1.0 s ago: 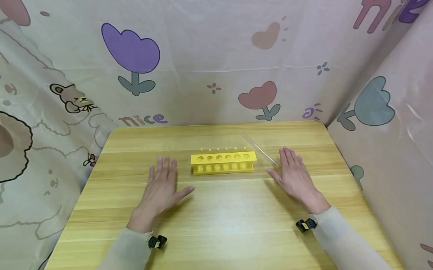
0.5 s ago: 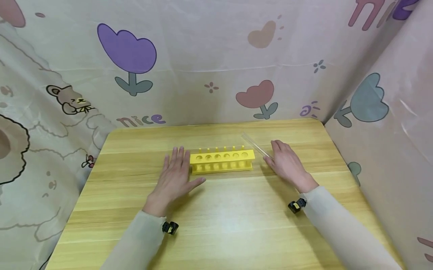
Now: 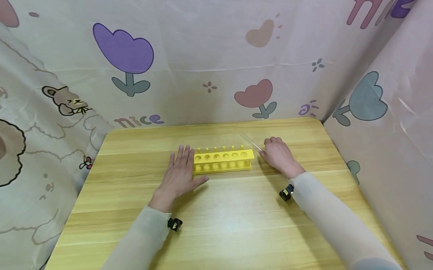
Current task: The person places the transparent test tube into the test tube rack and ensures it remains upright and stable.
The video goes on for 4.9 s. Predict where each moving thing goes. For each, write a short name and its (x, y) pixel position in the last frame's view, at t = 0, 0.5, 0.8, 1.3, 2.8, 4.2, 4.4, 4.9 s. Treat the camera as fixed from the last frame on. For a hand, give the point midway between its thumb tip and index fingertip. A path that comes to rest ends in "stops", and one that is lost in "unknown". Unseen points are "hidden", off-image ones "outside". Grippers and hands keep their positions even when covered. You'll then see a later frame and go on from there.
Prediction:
transparent test tube: (256, 148) (256, 147) (255, 147) (254, 145) (265, 129) (249, 136) (249, 138) (246, 145)
right hand: (261, 150) (256, 147) (255, 149) (255, 143) (261, 136) (244, 143) (244, 145) (242, 149)

